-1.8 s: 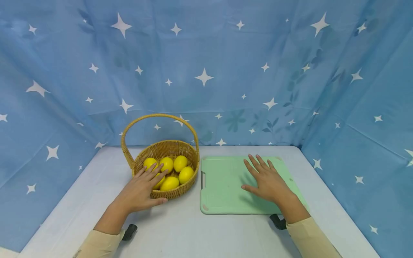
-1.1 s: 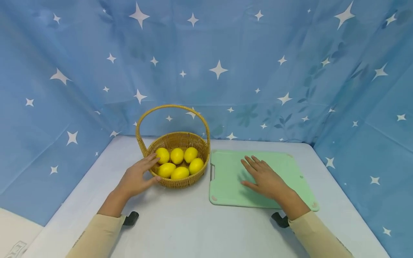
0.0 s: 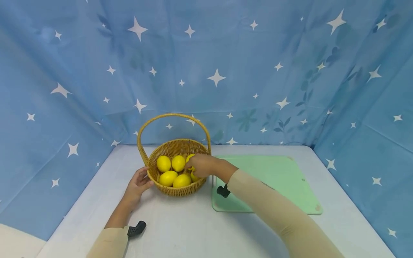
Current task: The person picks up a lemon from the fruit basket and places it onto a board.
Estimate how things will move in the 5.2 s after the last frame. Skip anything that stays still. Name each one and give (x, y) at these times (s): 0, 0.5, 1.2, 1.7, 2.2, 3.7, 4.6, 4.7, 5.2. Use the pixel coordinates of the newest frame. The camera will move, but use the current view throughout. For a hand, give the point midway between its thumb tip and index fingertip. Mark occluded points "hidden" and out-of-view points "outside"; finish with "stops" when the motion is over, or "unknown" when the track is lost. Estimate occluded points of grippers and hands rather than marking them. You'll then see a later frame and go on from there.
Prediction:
yellow lemon: (196, 174) (194, 174) (192, 172) (195, 167) (206, 164) (227, 163) stops
right hand: (193, 171) (195, 173) (193, 175) (195, 169) (206, 166) (227, 163) stops

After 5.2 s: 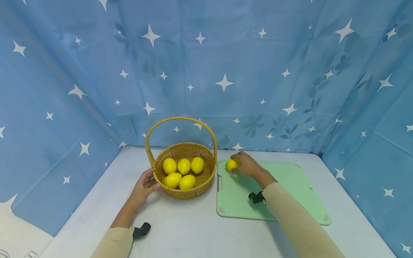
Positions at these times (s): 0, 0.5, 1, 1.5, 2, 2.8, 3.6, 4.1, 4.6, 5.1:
right hand: (233, 165) (232, 165) (232, 164) (229, 162) (212, 166) (187, 179) (187, 182) (186, 184) (186, 184) (187, 180)

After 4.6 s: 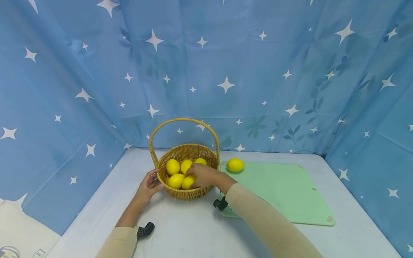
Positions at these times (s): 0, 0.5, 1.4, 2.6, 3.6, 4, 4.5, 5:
yellow lemon: (189, 182) (190, 179) (199, 172) (230, 170) (250, 170) (254, 170) (258, 170) (259, 168)
right hand: (189, 184) (190, 180) (199, 172) (231, 170) (251, 171) (256, 170) (260, 169) (261, 166)

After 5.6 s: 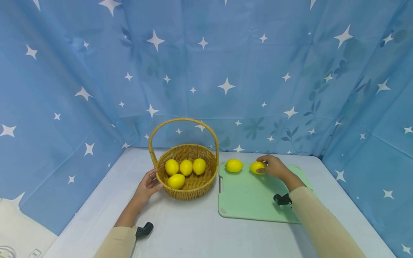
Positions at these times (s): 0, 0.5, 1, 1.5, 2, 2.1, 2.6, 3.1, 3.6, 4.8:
right hand: (260, 166) (261, 165) (262, 165) (251, 165) (231, 167) (227, 166) (212, 167) (201, 171) (191, 175) (178, 183)

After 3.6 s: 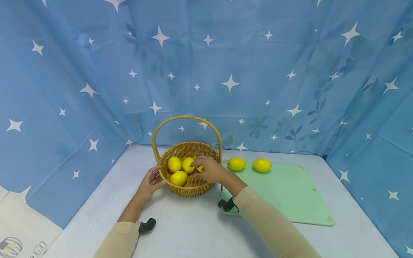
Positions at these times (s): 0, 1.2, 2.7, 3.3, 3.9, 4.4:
yellow lemon: (179, 178) (178, 178) (179, 179) (186, 175) (199, 169) (207, 167)
right hand: (194, 172) (181, 180) (182, 179) (187, 177) (200, 170) (209, 168)

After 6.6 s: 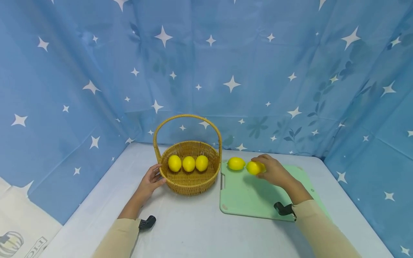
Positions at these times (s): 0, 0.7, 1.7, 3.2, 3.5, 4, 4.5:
yellow lemon: (255, 168) (270, 167) (284, 170) (289, 170) stops
right hand: (257, 169) (274, 168) (287, 171) (292, 168) (286, 167) (275, 163) (254, 162)

